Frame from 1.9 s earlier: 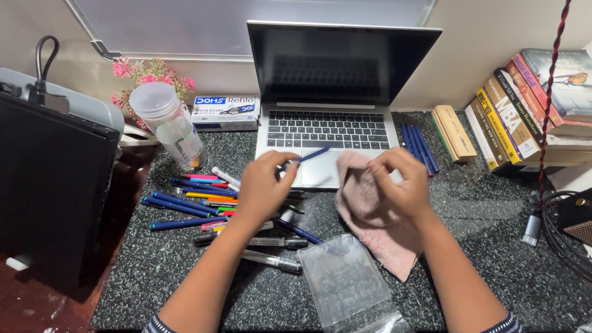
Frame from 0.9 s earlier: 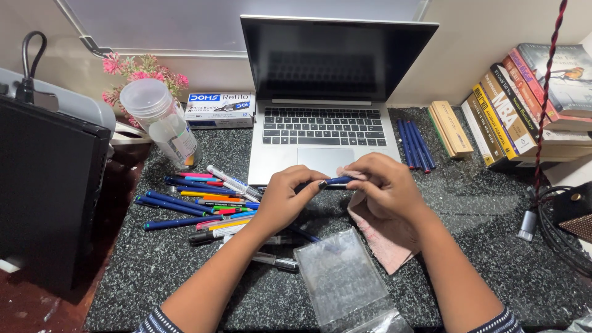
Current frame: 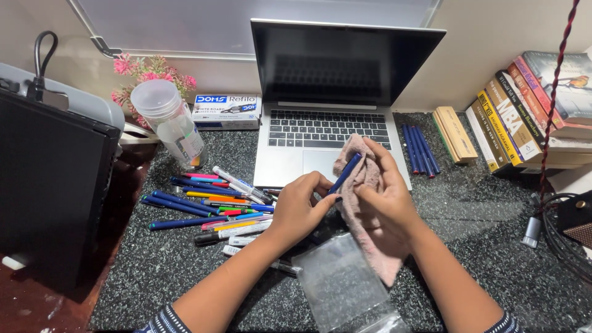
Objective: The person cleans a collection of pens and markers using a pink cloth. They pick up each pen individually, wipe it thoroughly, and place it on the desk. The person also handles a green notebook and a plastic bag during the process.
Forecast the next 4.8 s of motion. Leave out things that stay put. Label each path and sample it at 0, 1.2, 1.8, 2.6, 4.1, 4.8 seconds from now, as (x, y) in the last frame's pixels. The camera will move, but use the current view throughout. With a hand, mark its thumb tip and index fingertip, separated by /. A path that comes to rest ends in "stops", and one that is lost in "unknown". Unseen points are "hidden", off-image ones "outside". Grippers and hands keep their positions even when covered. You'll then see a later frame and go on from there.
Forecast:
pink cloth: (370, 215) (371, 242) (374, 243) (373, 238) (364, 230) (370, 224)
dark blue pen: (343, 177) (343, 198) (333, 185) (309, 164) (327, 167) (447, 126)
left hand: (335, 196)/(328, 188) (339, 204)/(338, 192) (313, 173)/(314, 170) (307, 163)/(314, 160) (319, 179)/(320, 165) (318, 181)/(321, 168)
right hand: (358, 191)/(362, 143) (339, 203)/(340, 190) (336, 196)/(338, 192) (337, 190)/(345, 184) (347, 186)/(347, 161) (459, 134)/(466, 134)

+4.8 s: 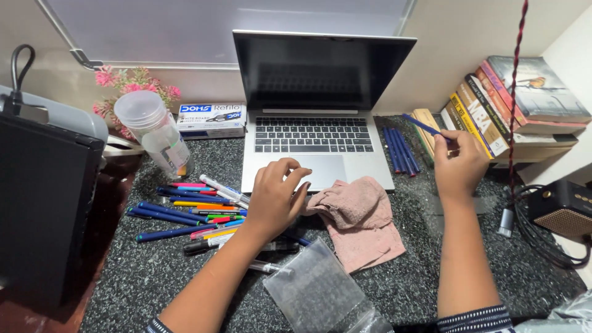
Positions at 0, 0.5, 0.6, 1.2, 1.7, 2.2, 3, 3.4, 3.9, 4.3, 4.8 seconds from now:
pink cloth: (359, 220) (359, 220) (359, 220) (359, 220) (359, 220) (359, 220) (359, 220) (351, 243) (344, 218) (348, 202) (335, 231)
dark blue pen: (426, 128) (414, 145) (411, 147) stops
dark blue pen with pink end: (299, 239) (299, 239) (299, 239) (299, 239) (299, 239) (299, 239) (299, 239) (318, 251) (317, 227) (291, 175) (303, 181)
clear plastic bag: (322, 293) (322, 293) (322, 293) (322, 293) (332, 295) (453, 263) (463, 256) (464, 246) stops
left hand: (306, 186)/(308, 172) (306, 186)/(308, 176) (306, 186)/(308, 177) (299, 183)/(300, 171) (296, 181)/(299, 168) (289, 177)/(290, 166) (303, 187)/(303, 184) (321, 251)/(321, 242) (325, 236)/(325, 226) (284, 165)/(287, 167) (296, 170)/(298, 169)
right hand: (437, 135)/(443, 135) (424, 158)/(425, 152) (421, 160)/(421, 155) (349, 231)/(336, 210) (322, 256)/(317, 246) (422, 194)/(418, 192) (432, 255)/(430, 225) (330, 204)/(334, 187) (334, 174)/(342, 174) (366, 154)/(361, 167) (313, 198)/(316, 195)

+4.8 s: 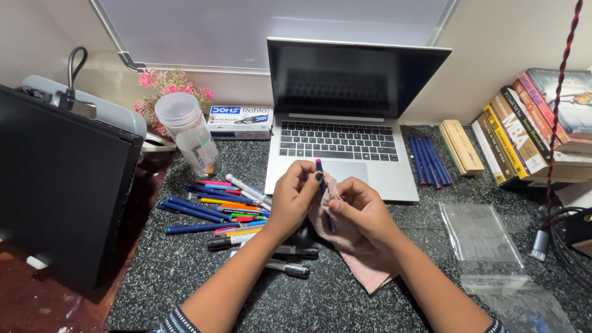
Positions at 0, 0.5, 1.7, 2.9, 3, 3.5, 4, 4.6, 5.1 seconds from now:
pink cloth: (356, 240) (364, 230) (362, 220) (357, 228) (357, 228) (358, 222) (354, 236) (352, 239) (360, 235)
dark blue pen with pink end: (324, 187) (354, 179) (359, 182) (336, 168) (336, 171) (366, 161) (332, 183) (293, 159) (331, 166)
left hand: (317, 175)/(319, 174) (350, 208)/(337, 182) (338, 198)/(339, 188) (332, 197)/(325, 192) (334, 200)/(327, 192) (343, 211)/(324, 195) (330, 186)/(331, 169) (277, 148)/(285, 150) (318, 172)/(318, 164)
right hand: (333, 204)/(336, 200) (351, 182)/(361, 155) (365, 175)/(374, 158) (349, 190)/(346, 181) (342, 195)/(342, 183) (357, 181)/(352, 170) (347, 185)/(329, 190) (323, 206)/(329, 209) (360, 177)/(360, 173)

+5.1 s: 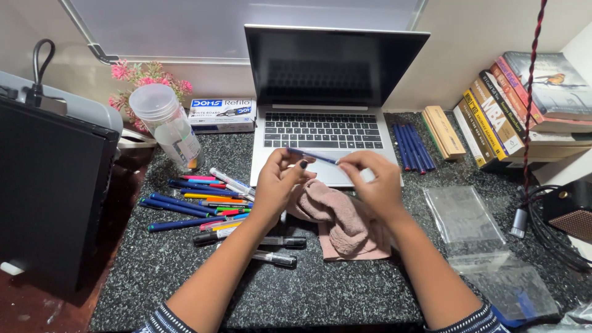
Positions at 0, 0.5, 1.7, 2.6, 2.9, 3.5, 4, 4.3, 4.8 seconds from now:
pink cloth: (344, 220) (344, 220) (344, 220) (337, 235) (339, 235) (340, 236) stops
dark blue pen with pink end: (314, 156) (432, 144) (421, 151) stops
left hand: (302, 163)/(302, 156) (325, 202)/(332, 199) (299, 170)/(303, 160) (235, 178)/(236, 173) (191, 201)/(193, 199) (150, 213)/(162, 197) (155, 208)/(164, 200) (156, 205)/(160, 207) (155, 198)/(163, 197)
right hand: (344, 166)/(344, 163) (443, 152)/(446, 150) outside (298, 210)/(298, 203) stops

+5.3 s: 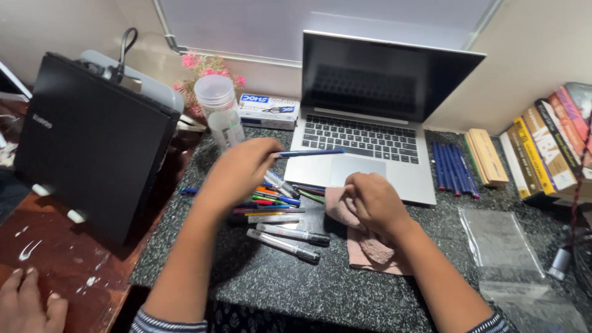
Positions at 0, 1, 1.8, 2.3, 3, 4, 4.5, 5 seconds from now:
dark blue pen with light blue end: (307, 153) (332, 176) (331, 180) (330, 176) (328, 166) (350, 173) (349, 183) (348, 186)
left hand: (272, 159)/(275, 151) (328, 176)/(331, 174) (327, 173)/(325, 184) (313, 162)/(312, 178) (328, 176)/(335, 173) (340, 188)/(340, 190) (341, 196)/(342, 198) (341, 196)/(339, 197)
right hand: (352, 188)/(350, 187) (348, 192)/(351, 172) (339, 195)/(342, 174) (341, 193)/(346, 182) (339, 192)/(347, 180) (358, 186)/(370, 170) (356, 186)/(359, 184) (354, 192)/(359, 188)

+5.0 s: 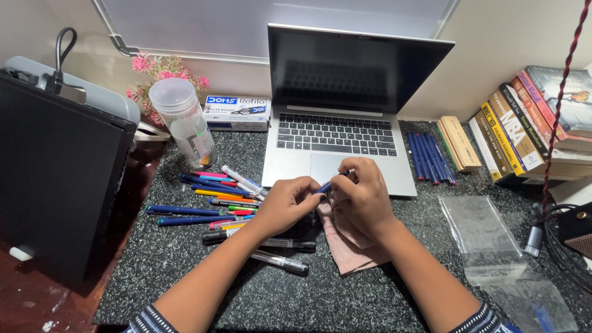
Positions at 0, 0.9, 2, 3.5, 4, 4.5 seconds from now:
pink cloth: (352, 240) (358, 227) (365, 240) (377, 206) stops
dark blue pen with light blue end: (327, 187) (332, 183) (331, 209) (452, 152) (451, 160) (449, 156)
left hand: (320, 198)/(319, 198) (320, 199)/(312, 194) (333, 217)/(323, 209) (317, 194)/(317, 175) (317, 193)/(318, 179) (311, 190)/(313, 178)
right hand: (333, 191)/(338, 188) (351, 169)/(352, 162) (333, 184)/(344, 193) (456, 166)/(466, 159) (462, 166)/(464, 164) (456, 171)/(456, 166)

